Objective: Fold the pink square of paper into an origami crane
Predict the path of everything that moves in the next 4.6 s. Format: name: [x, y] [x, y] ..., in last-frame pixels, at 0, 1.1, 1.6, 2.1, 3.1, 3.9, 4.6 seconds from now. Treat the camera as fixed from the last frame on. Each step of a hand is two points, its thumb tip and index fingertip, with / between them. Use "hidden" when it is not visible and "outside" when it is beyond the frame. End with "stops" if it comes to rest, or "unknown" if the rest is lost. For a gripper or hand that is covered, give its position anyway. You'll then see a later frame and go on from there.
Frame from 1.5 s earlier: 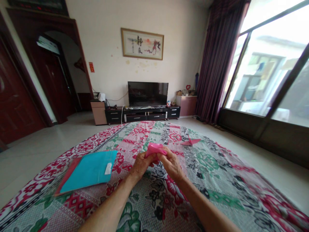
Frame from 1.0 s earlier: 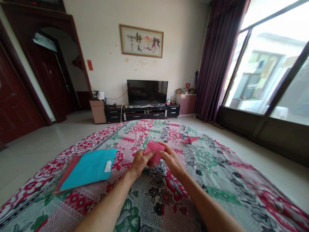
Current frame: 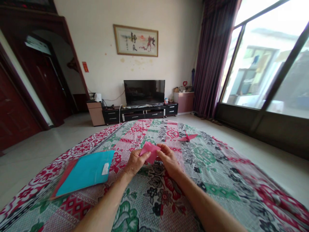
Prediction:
pink folded paper: [150, 153] [151, 155] [151, 153] [152, 155] [152, 156] [154, 158] [155, 160]
left hand: [151, 152]/[151, 156] [152, 153]/[155, 151] [151, 152]/[155, 149] [151, 152]/[155, 149] [152, 154]/[155, 151] stops
right hand: [157, 150]/[157, 146] [156, 151]/[151, 152] [157, 150]/[152, 151] [157, 149]/[153, 151] [156, 151]/[153, 150] [156, 150]/[154, 151] [158, 151]/[155, 152]

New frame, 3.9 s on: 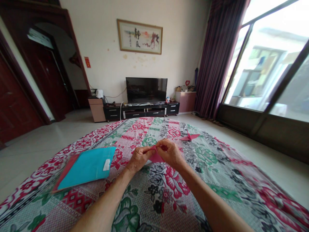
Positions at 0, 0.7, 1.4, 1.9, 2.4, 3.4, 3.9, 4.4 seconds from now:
pink folded paper: [155, 156] [157, 158] [156, 159] [156, 160] [155, 160] [148, 151] [148, 149] [150, 148]
left hand: [155, 151]/[158, 148] [156, 151]/[159, 149] [155, 150]/[158, 149] [156, 151]/[158, 151] [155, 150]/[158, 150] [146, 141]/[147, 144] [145, 142]/[146, 142] [148, 146]/[150, 141]

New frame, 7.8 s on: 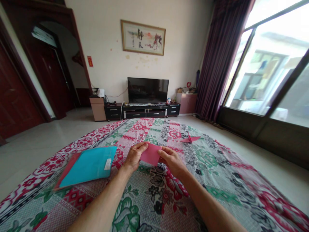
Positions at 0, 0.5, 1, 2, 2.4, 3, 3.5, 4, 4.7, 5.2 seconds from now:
pink folded paper: [151, 154] [152, 150] [152, 152] [152, 156] [153, 161] [151, 164] [152, 164] [152, 163] [150, 165] [149, 165]
left hand: [149, 145]/[150, 143] [148, 144]/[149, 141] [149, 144]/[149, 141] [152, 147]/[152, 145] [151, 151]/[152, 150] [149, 154]/[150, 154] [149, 154]/[151, 155] [150, 154]/[150, 155] [149, 154]/[149, 153] [148, 154]/[148, 151]
right hand: [159, 151]/[156, 150] [159, 150]/[157, 151] [158, 151]/[158, 150] [157, 156]/[157, 155] [156, 156]/[157, 160] [156, 162]/[154, 161] [153, 169]/[151, 162] [157, 160]/[157, 160] [152, 164]/[149, 164] [152, 165]/[148, 165]

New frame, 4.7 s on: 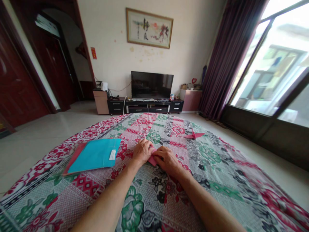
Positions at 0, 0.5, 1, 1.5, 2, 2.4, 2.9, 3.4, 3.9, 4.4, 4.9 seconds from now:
pink folded paper: [153, 159] [152, 158] [153, 156] [153, 155] [150, 155] [150, 154] [151, 155] [154, 156] [155, 158] [155, 158] [158, 148]
left hand: [153, 148]/[152, 147] [152, 148]/[151, 145] [151, 147]/[151, 145] [151, 146]/[151, 146] [148, 149]/[146, 141] [146, 157]/[145, 143] [151, 152]/[152, 148] [151, 155]/[152, 148] [152, 156]/[151, 150] [153, 155]/[153, 149] [155, 149]/[154, 132]
right hand: [155, 157]/[152, 157] [156, 158]/[151, 158] [159, 168]/[153, 170] [156, 164]/[150, 164] [153, 161]/[150, 162] [152, 163]/[151, 162] [152, 162]/[151, 162] [162, 154]/[160, 154] [159, 158]/[160, 154] [162, 153]/[160, 153] [162, 150]/[166, 137]

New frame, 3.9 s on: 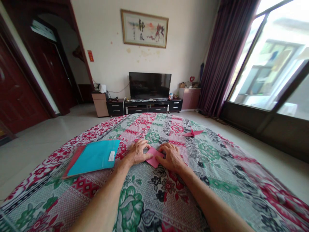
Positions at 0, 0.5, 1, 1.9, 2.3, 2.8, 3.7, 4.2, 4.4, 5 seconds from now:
pink folded paper: [154, 157] [155, 158] [157, 147] [160, 140] [163, 137] [161, 138] [159, 138] [157, 136] [157, 137] [159, 135]
left hand: [151, 155]/[151, 149] [152, 154]/[152, 148] [153, 148]/[153, 132] [154, 143]/[153, 146] [150, 137]/[151, 133] [152, 138]/[154, 133] [152, 138]/[155, 132] [151, 137]/[150, 136] [150, 137]/[150, 137] [149, 139]/[152, 138]
right hand: [158, 157]/[159, 153] [161, 152]/[159, 152] [160, 148]/[164, 136] [160, 145]/[160, 147] [162, 143]/[162, 145] [159, 145]/[160, 147] [157, 145]/[157, 146] [155, 144]/[155, 143] [156, 144]/[156, 143] [158, 142]/[159, 143]

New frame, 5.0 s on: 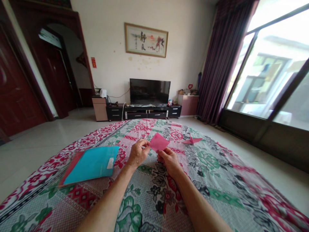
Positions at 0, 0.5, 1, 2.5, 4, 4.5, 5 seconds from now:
left hand: [149, 146]/[152, 145] [153, 148]/[157, 147] [149, 148]/[154, 141] [155, 152]/[156, 155] [155, 146]/[153, 153] [156, 146]/[155, 142] [154, 145]/[154, 143]

